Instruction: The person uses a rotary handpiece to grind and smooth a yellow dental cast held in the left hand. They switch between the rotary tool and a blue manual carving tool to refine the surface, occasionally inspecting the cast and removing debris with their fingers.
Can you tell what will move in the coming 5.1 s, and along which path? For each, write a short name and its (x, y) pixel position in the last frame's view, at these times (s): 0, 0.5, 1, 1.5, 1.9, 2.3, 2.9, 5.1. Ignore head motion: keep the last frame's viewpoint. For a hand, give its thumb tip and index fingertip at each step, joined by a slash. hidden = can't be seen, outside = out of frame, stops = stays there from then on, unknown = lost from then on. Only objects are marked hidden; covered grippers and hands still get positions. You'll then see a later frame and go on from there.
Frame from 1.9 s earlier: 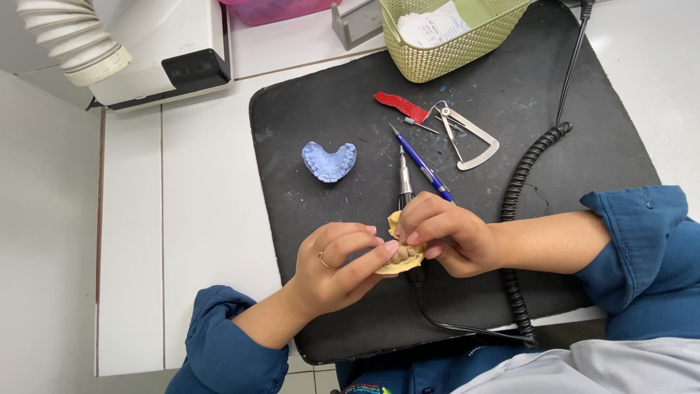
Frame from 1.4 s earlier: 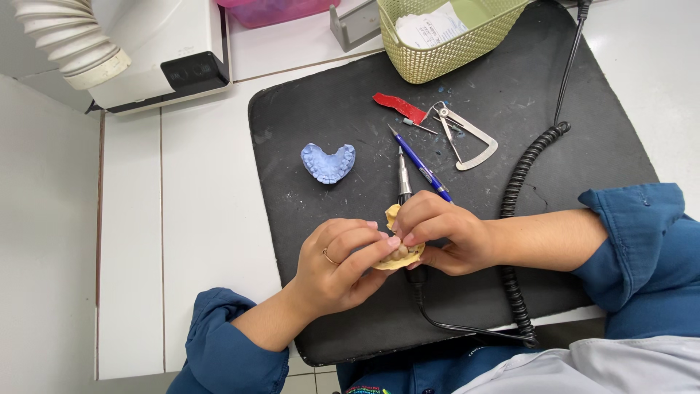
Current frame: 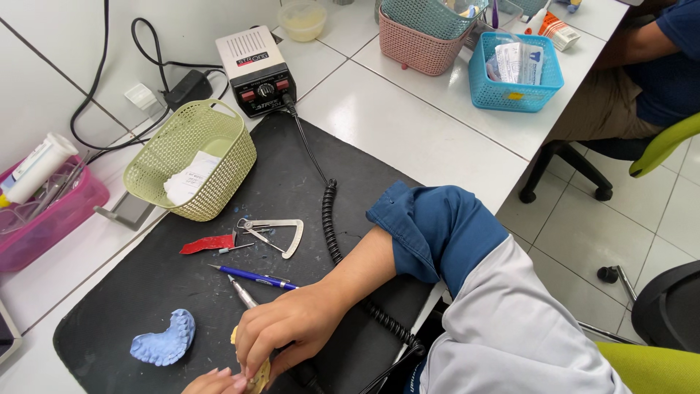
yellow dental cast: (256, 372) (256, 366) (252, 355) (250, 358) (248, 360) (246, 359) (245, 358) hidden
left hand: (246, 389)/(246, 374) (262, 379)/(251, 371) (230, 383)/(219, 375) (229, 384)/(223, 375) (224, 383)/(217, 375) (221, 384)/(218, 375) (221, 381)/(215, 372) (241, 351)/(237, 343)
right hand: (275, 378)/(250, 372) (274, 379)/(251, 378) (251, 372)/(227, 363) (247, 378)/(220, 372) (248, 373)/(221, 367) (248, 371)/(220, 363) (248, 371)/(219, 361) (279, 372)/(261, 376)

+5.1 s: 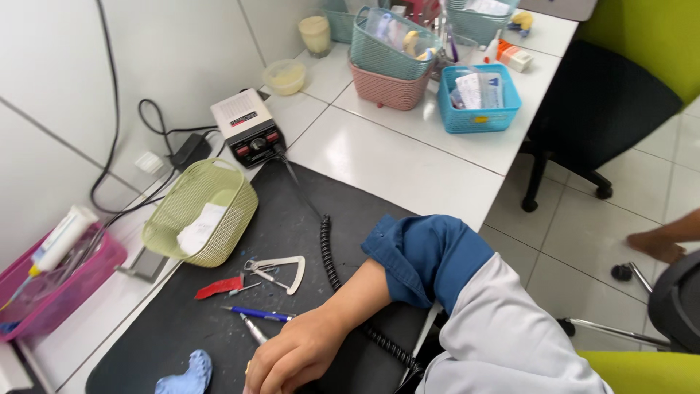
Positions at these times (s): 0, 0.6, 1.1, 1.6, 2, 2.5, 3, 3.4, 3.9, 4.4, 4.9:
yellow dental cast: hidden outside (255, 391) stops
black corded rotary handpiece: (257, 334) (257, 334) (257, 334) (257, 334) (257, 334) (304, 373) (306, 321) (311, 310) (341, 361) (339, 358) (337, 352)
left hand: (250, 383)/(246, 374) outside outside outside outside outside outside outside outside outside outside
right hand: (285, 393)/outside outside outside (277, 378)/outside (271, 389)/(266, 388) outside/(267, 385) (252, 368)/(252, 352) (259, 364)/(236, 359) outside outside outside/(264, 391)

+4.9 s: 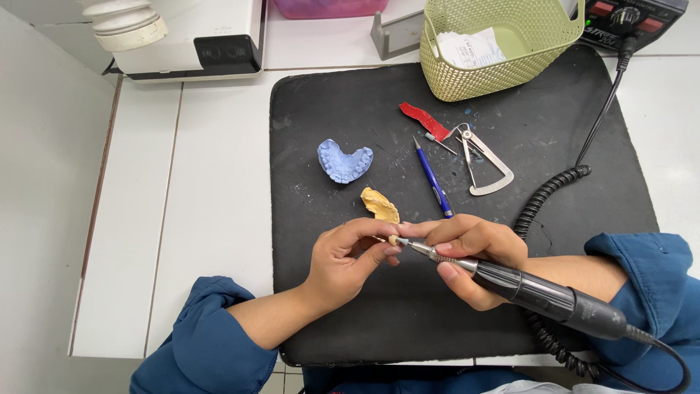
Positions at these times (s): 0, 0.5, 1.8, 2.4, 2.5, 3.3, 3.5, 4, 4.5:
black corded rotary handpiece: (516, 286) (517, 288) (514, 294) (514, 296) (514, 294) (512, 296) (512, 297) (510, 300) (510, 303)
right hand: (444, 263)/(447, 247) (440, 265)/(443, 251) (435, 272)/(441, 257) (438, 273)/(443, 258) (438, 272)/(445, 257) (437, 273)/(440, 258) (438, 273)/(442, 258) stops

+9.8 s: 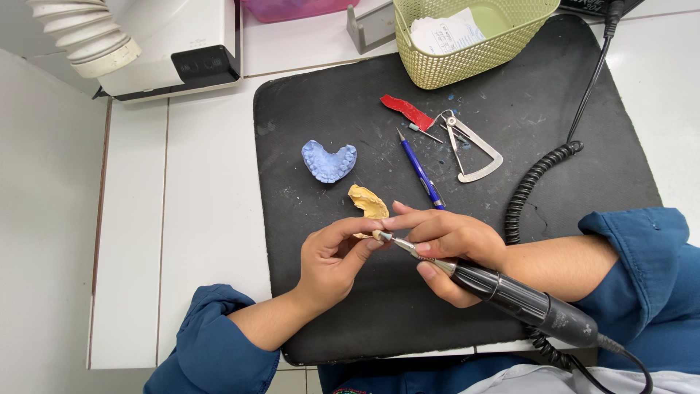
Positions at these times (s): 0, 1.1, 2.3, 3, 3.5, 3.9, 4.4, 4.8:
small beige dental bridge: (377, 234) (375, 239) (376, 229) (376, 231) (375, 228) (376, 226) (373, 227) (364, 214)
black corded rotary handpiece: (493, 287) (489, 295) (490, 286) (489, 283) (490, 279) (497, 249) stops
left hand: (375, 244)/(380, 227) (376, 244)/(376, 232) (373, 241)/(377, 223) (374, 241)/(377, 223) (372, 239)/(376, 221) (366, 227)/(380, 207) (362, 224)/(367, 209) (366, 224)/(371, 202)
right hand: (422, 264)/(423, 249) (420, 271)/(420, 259) (421, 263)/(421, 247) (419, 259)/(421, 247) (421, 255)/(421, 243) (428, 225)/(431, 211) (429, 227)/(429, 213) (430, 221)/(431, 210)

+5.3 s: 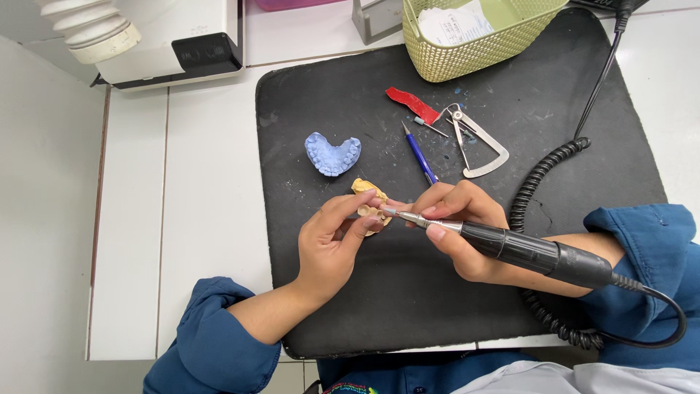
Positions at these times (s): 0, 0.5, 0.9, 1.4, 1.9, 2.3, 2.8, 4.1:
black corded rotary handpiece: (503, 245) (499, 243) (499, 244) (500, 245) (501, 248) (499, 247) (500, 250) (470, 220)
left hand: (372, 221)/(373, 194) (374, 223)/(380, 195) (375, 226)/(383, 199) (374, 226)/(383, 202) (374, 226)/(382, 202) (374, 226)/(382, 202) (371, 223)/(381, 196) (370, 218)/(383, 208)
right hand: (435, 226)/(435, 214) (428, 230)/(426, 222) (426, 231)/(424, 223) (426, 233)/(424, 225) (428, 235)/(425, 225) (427, 235)/(425, 225) (428, 237)/(428, 227) (409, 182)/(416, 170)

